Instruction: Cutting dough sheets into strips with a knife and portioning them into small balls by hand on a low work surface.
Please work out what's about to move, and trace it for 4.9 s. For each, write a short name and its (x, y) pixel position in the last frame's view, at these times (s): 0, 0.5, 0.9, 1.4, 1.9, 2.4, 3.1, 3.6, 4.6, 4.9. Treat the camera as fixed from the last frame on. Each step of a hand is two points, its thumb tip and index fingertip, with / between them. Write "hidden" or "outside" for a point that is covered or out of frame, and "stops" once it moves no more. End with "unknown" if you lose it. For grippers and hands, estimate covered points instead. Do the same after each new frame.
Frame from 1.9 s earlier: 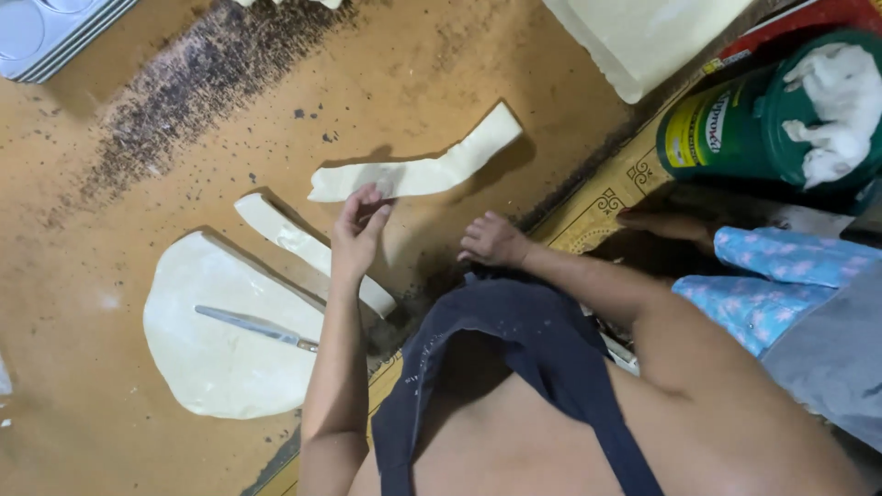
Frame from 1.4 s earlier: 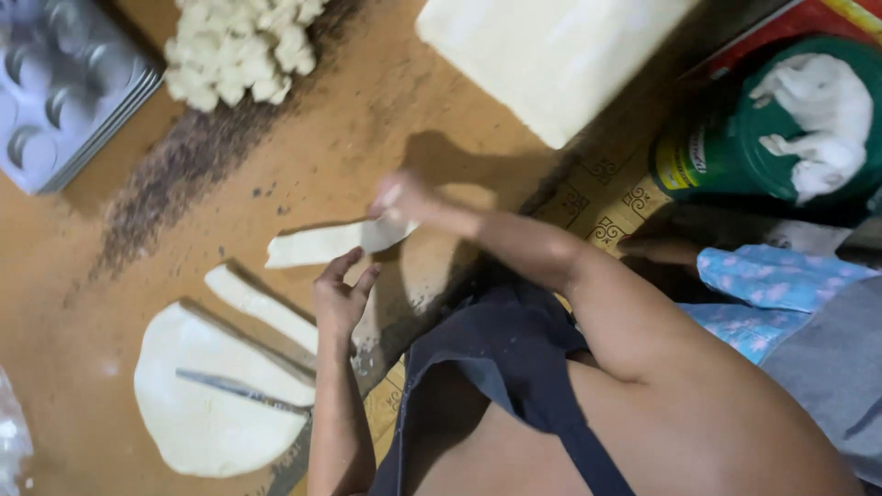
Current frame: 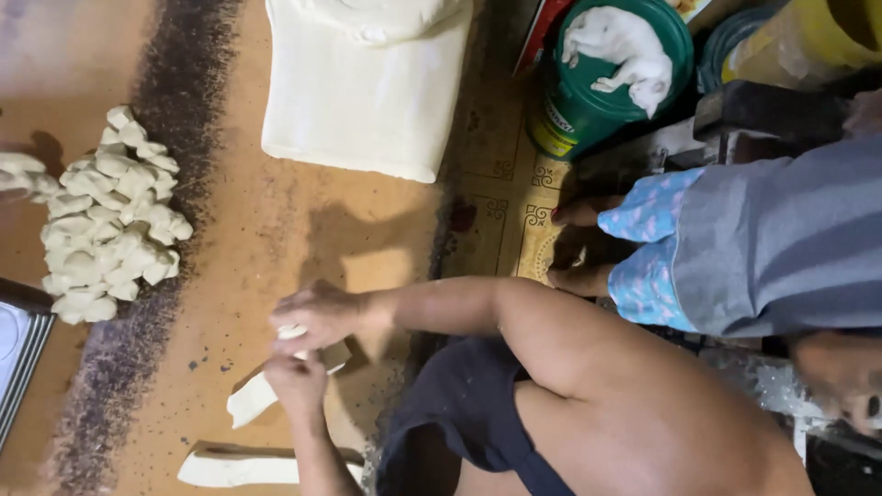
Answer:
long dough strip: (287, 372) (272, 382) (271, 394) (283, 385) (251, 394) (257, 409) (234, 420) (219, 421) (279, 344) (250, 380)
left hand: (302, 352)/(307, 354) (286, 352)/(265, 336) (317, 365)/(294, 357) (324, 361)/(320, 370) (273, 361)/(267, 345) (281, 377)/(217, 359) (277, 385)/(233, 359) (259, 397)/(213, 371) (301, 344)/(305, 346) (273, 371)/(209, 358)
right hand: (274, 346)/(283, 334) (269, 370)/(252, 362) (278, 347)/(269, 318) (284, 353)/(292, 342) (248, 386)/(233, 372) (269, 385)/(239, 361) (260, 394)/(253, 391) (260, 378)/(227, 344) (253, 363)/(255, 351) (266, 364)/(228, 337)

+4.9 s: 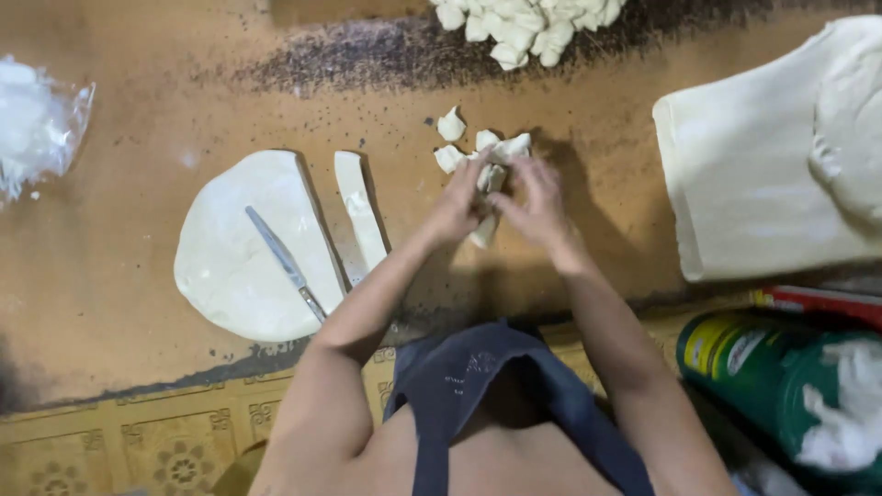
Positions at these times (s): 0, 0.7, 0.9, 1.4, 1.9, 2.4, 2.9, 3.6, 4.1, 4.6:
long dough strip: (485, 204) (497, 182) (497, 192) (481, 203) (447, 209) (508, 208) (504, 252) (506, 242) (495, 225) (509, 205)
left hand: (498, 221)/(502, 164) (506, 224)/(521, 184) (502, 203)/(524, 158) (511, 222)/(493, 188) (410, 142)/(395, 129) (502, 226)/(495, 221) (532, 265)/(528, 263) (529, 248)/(529, 233) (502, 239)/(503, 223) (508, 213)/(511, 213)
right hand: (491, 207)/(511, 167) (498, 214)/(524, 169) (496, 203)/(498, 181) (499, 214)/(522, 164) (494, 278)/(494, 258) (497, 194)/(508, 195) (505, 211)/(526, 193) (502, 192)/(523, 192) (519, 208)/(529, 184) (496, 201)/(500, 185)

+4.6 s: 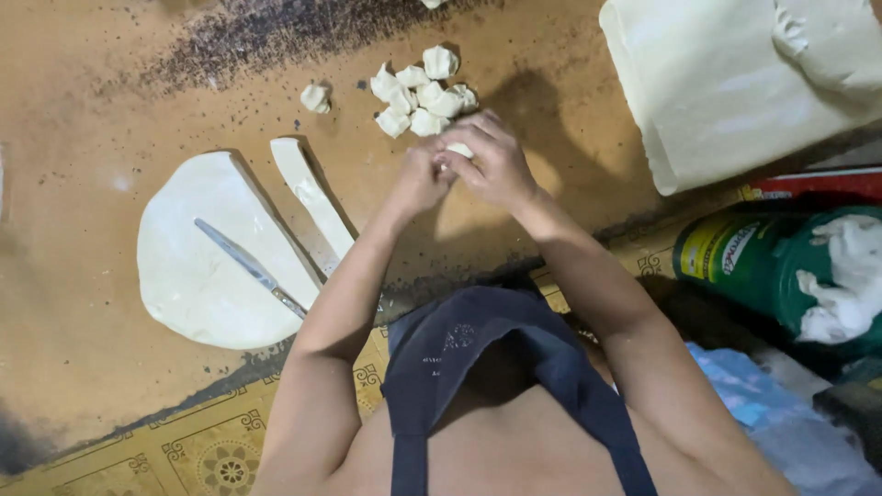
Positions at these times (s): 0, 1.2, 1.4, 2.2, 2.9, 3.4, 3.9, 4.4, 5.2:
long dough strip: (317, 204) (317, 204) (317, 204) (317, 204) (312, 210) (325, 222) (389, 236) (362, 225) (385, 239)
small dough piece: (316, 98) (316, 98) (316, 98) (331, 8) hidden hidden hidden hidden hidden
left hand: (459, 161)/(461, 160) (402, 132)/(398, 106) (422, 123)/(396, 63) (373, 22)/outside (334, 236)/(328, 222) (344, 253)/(303, 242) (437, 216)/(407, 177) (384, 168)/(364, 147) (397, 205)/(355, 155)
right hand: (438, 152)/(439, 133) (460, 160)/(477, 98) (437, 144)/(461, 61) (508, 179)/(503, 167) (336, 164)/(356, 168) (301, 203)/(289, 183) (400, 222)/(406, 211) (347, 204)/(330, 184) (380, 223)/(361, 201)

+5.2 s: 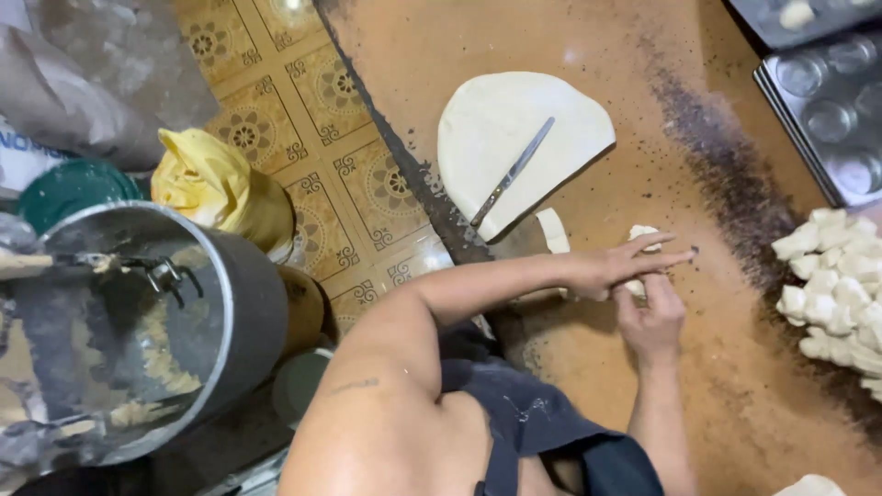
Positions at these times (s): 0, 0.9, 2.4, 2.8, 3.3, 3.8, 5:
long dough strip: (586, 276) (585, 261) (608, 227) (608, 256) (630, 272) (624, 289) (616, 267)
left hand: (638, 289)/(679, 247) (615, 291)/(606, 288) (604, 257)/(646, 235) (604, 266)/(600, 269) (626, 289)/(651, 287) (652, 289)/(662, 285) (586, 273)/(647, 232)
right hand: (621, 275)/(646, 257) (634, 261)/(646, 271) (607, 248)/(665, 236) (632, 238)/(640, 248) (648, 279)/(663, 272) (654, 288)/(652, 276) (601, 261)/(628, 244)

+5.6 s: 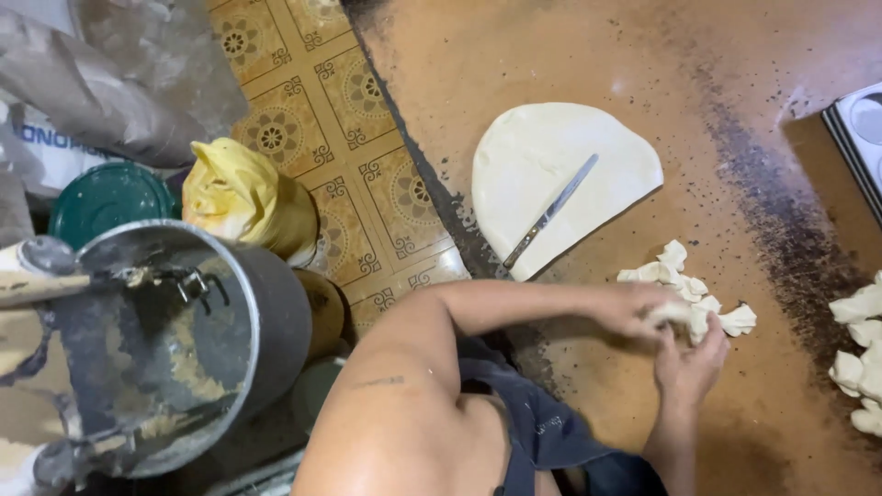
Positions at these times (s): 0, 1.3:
bunch of dough pieces: (686, 289) (854, 313)
left hand: (651, 338)/(676, 323) (788, 316)/(848, 288)
right hand: (665, 322)/(704, 312) (801, 325)/(879, 329)

